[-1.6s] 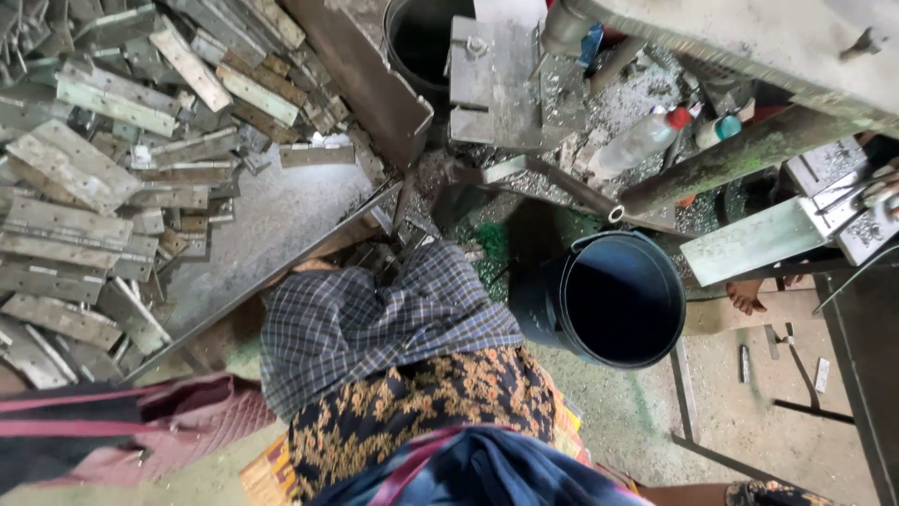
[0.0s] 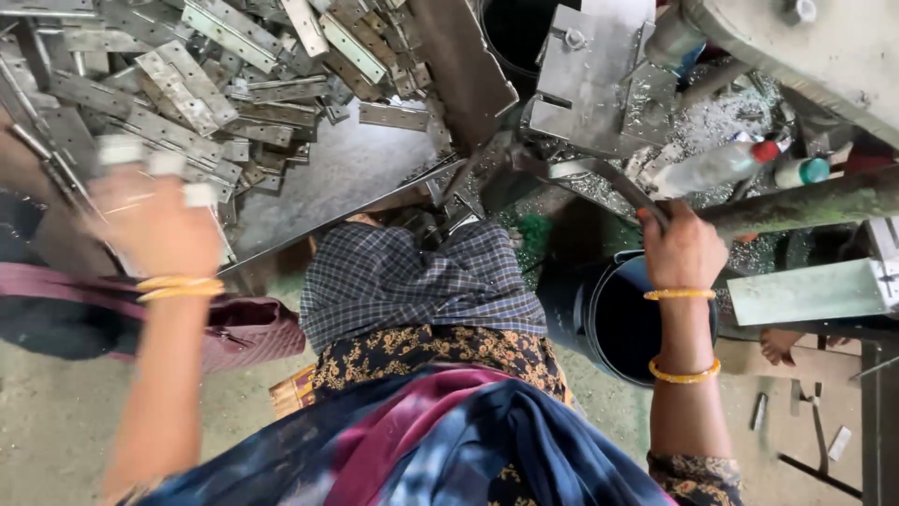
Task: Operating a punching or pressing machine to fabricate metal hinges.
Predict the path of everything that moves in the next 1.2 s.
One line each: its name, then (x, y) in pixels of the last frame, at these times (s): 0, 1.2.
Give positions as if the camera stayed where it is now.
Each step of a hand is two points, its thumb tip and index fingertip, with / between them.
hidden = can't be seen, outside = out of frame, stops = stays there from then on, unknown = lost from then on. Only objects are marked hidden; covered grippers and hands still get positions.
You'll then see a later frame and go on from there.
metal press lever handle: (625, 187) (601, 182)
steel hinge: (393, 117) (375, 161)
left hand: (185, 212)/(164, 202) (356, 168)/(352, 161)
right hand: (644, 207)/(661, 210) (626, 203)/(635, 199)

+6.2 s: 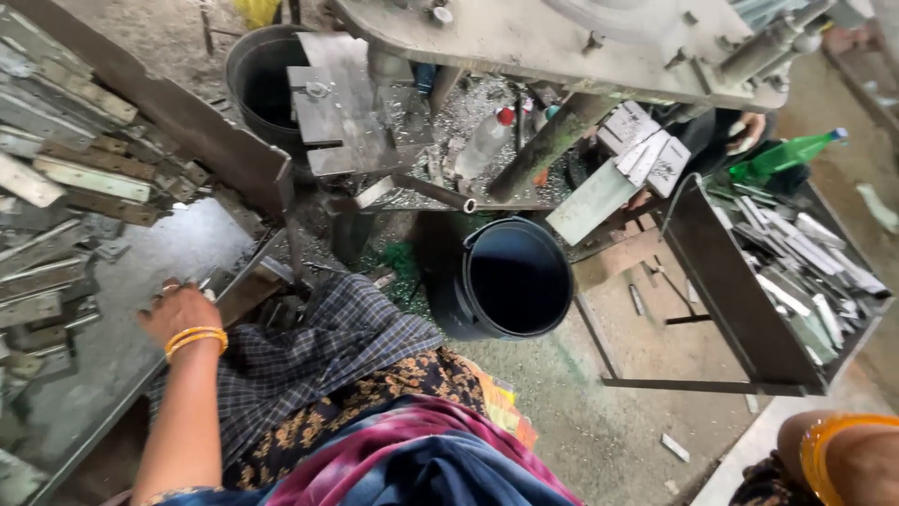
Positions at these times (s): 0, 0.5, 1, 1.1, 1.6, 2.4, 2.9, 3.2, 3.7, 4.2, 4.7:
metal press lever handle: (428, 190) (428, 190) (428, 190) (428, 190) (397, 189) (404, 237) (386, 234) (383, 243) (390, 235) (394, 247) (394, 248)
steel hinge: (205, 288) (197, 309) (191, 303) (190, 309) (180, 296) (147, 278) (281, 205) (316, 158) (314, 146) (308, 144) (306, 120)
left hand: (194, 299)/(189, 289) (197, 313)/(194, 310) (188, 307)/(191, 304) (191, 311)/(193, 307) (174, 304)/(159, 299) (149, 299)/(145, 296) (258, 208)/(249, 182) (325, 186)/(318, 171) (327, 183)/(325, 175) (320, 182)/(315, 180) (323, 162)/(318, 155)

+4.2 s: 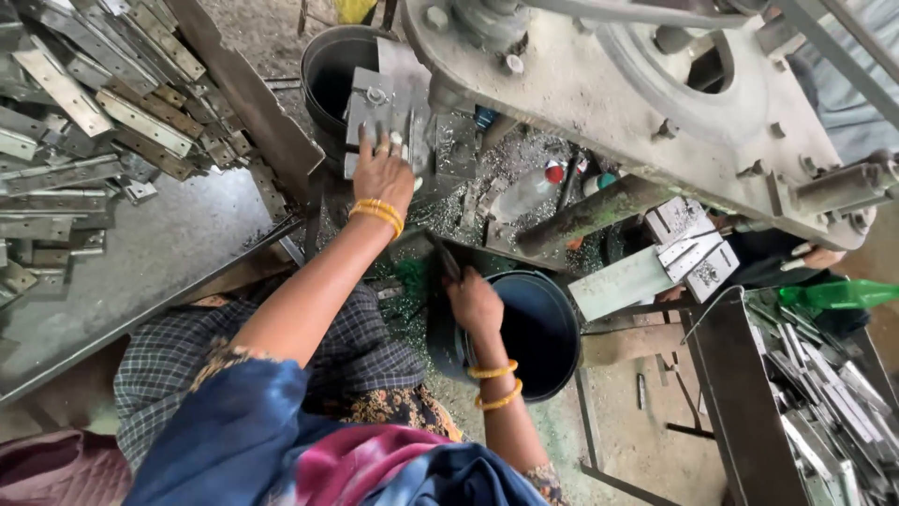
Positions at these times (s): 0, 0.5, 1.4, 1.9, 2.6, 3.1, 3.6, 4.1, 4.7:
metal press lever handle: (447, 259) (446, 260) (440, 250) (448, 238) (452, 231) (452, 236) (447, 241) (447, 283) (445, 273)
steel hinge: (400, 136) (406, 113) (400, 95) (420, 106) (420, 152) (406, 141) (408, 147) (408, 142) (405, 132)
left hand: (400, 176)/(395, 172) (408, 158)/(405, 149) (401, 136)/(397, 109) (440, 151)/(444, 141) (403, 179)/(414, 150) (417, 192)/(406, 167) (411, 190)/(406, 180) (406, 193)/(403, 183) (408, 179)/(403, 174)
right hand: (447, 282)/(462, 282) (442, 284)/(458, 285) (437, 274)/(452, 271) (443, 248)/(458, 251) (447, 250)/(463, 248) (447, 252)/(464, 249) (438, 265)/(464, 256) (444, 301)/(456, 300) (444, 296)/(459, 295)

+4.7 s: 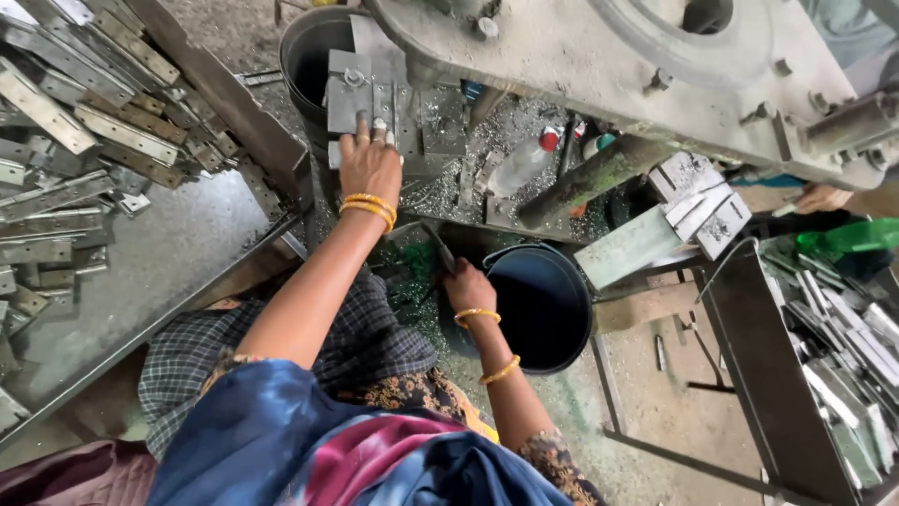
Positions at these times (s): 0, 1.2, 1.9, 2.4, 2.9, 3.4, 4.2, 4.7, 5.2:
metal press lever handle: (441, 249) (435, 263) (429, 227) (434, 214) (433, 197) (421, 196) (422, 208) (426, 197) (439, 214)
steel hinge: (386, 108) (385, 79) hidden hidden hidden hidden hidden hidden hidden
steel hinge: hidden hidden hidden hidden hidden hidden hidden (194, 212) (384, 95)
bunch of steel hinges: hidden hidden hidden (63, 96) (75, 41) (106, 136) (154, 214) (192, 273) (192, 273)
left hand: (394, 156)/(389, 152) (392, 117)/(384, 105) (218, 334)/(188, 308) (220, 258)/(195, 231) (151, 87)/(125, 57) (196, 168)/(173, 140) (204, 195)/(187, 180) (181, 232)/(182, 226) (389, 170)/(384, 151)
right hand: (443, 272)/(458, 270) (435, 279)/(450, 275) (442, 249)/(458, 240) (453, 214)/(466, 214) (456, 195)/(464, 195) (445, 194)/(454, 198) (445, 199)/(451, 203) (444, 197)/(452, 198) (451, 223)/(463, 219)

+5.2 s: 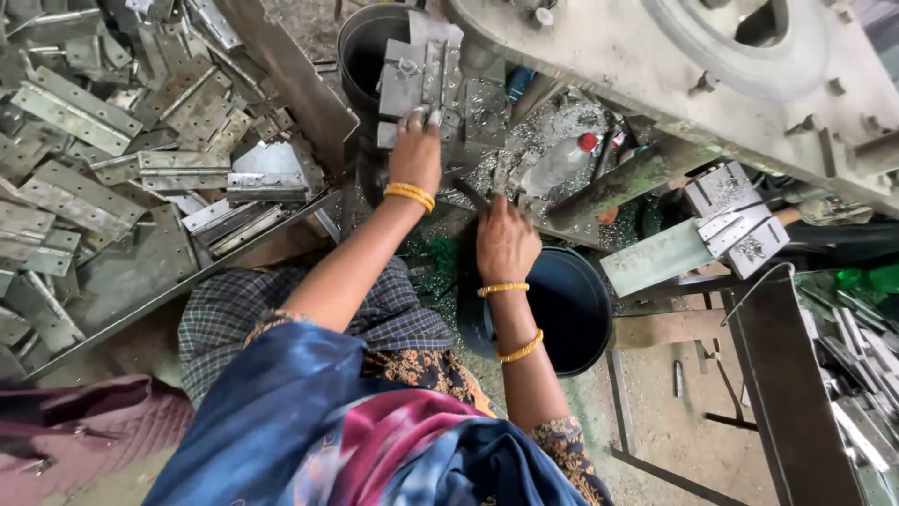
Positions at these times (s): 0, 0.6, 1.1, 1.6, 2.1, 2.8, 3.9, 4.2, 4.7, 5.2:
metal press lever handle: (475, 197) (474, 238) (480, 225) (475, 226) (470, 231) (463, 249) (468, 225) (470, 234) (472, 218) (466, 231)
steel hinge: (437, 77) (447, 69) (446, 64) (443, 75) (437, 60) (435, 58) (428, 124) (438, 117) (437, 95) (434, 93)
left hand: (431, 151)/(428, 132) (439, 144)/(438, 144) (442, 131)/(437, 123) (438, 134)/(430, 131) (432, 129)/(430, 132) (430, 97)/(429, 93) (438, 162)/(431, 154) (436, 155)/(436, 150) (439, 141)/(434, 134) (436, 134)/(434, 124)
right hand: (485, 206)/(496, 205) (473, 259)/(489, 259) (475, 245)/(491, 250) (474, 239)/(490, 243) (468, 253)/(482, 255) (462, 258)/(477, 259) (465, 244)/(484, 235) (468, 250)/(487, 247) (473, 245)/(489, 248) (465, 248)/(481, 251)

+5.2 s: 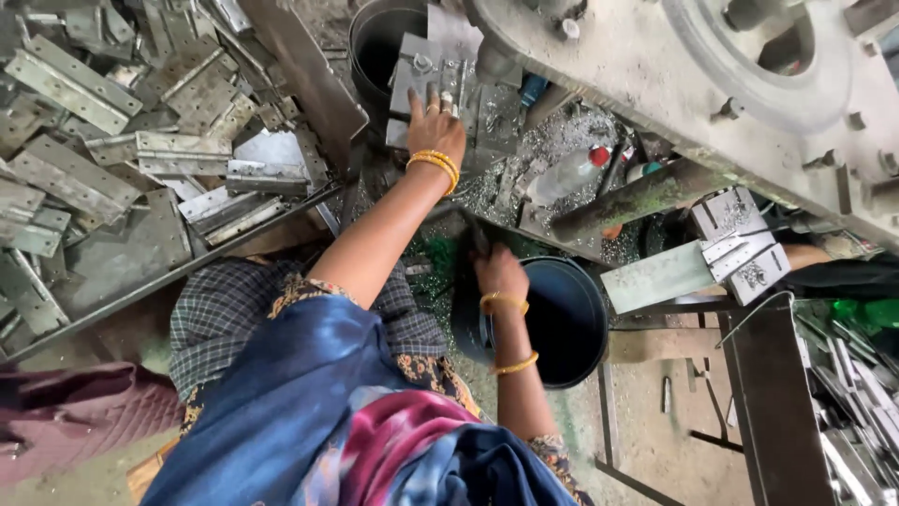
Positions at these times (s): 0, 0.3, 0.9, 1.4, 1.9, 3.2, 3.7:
metal press lever handle: (476, 233) (476, 241) (476, 242) (479, 243) (469, 213) (469, 190) (477, 194)
steel hinge: (455, 89) (455, 86) (459, 61) (471, 55) hidden hidden hidden
steel hinge: (267, 177) (267, 177) (267, 177) (267, 177) (245, 187) (260, 155) (294, 155)
left hand: (453, 132)/(452, 120) (452, 127)/(451, 118) (459, 97)/(450, 101) (467, 96)/(459, 89) (298, 205)/(294, 175) (262, 158)/(256, 150) (276, 152)/(280, 134)
right hand: (474, 252)/(490, 255) (469, 253)/(485, 260) (471, 251)/(489, 259) (473, 260)/(488, 266) (484, 227)/(505, 219) (485, 200)/(496, 212) (494, 205)/(503, 217)

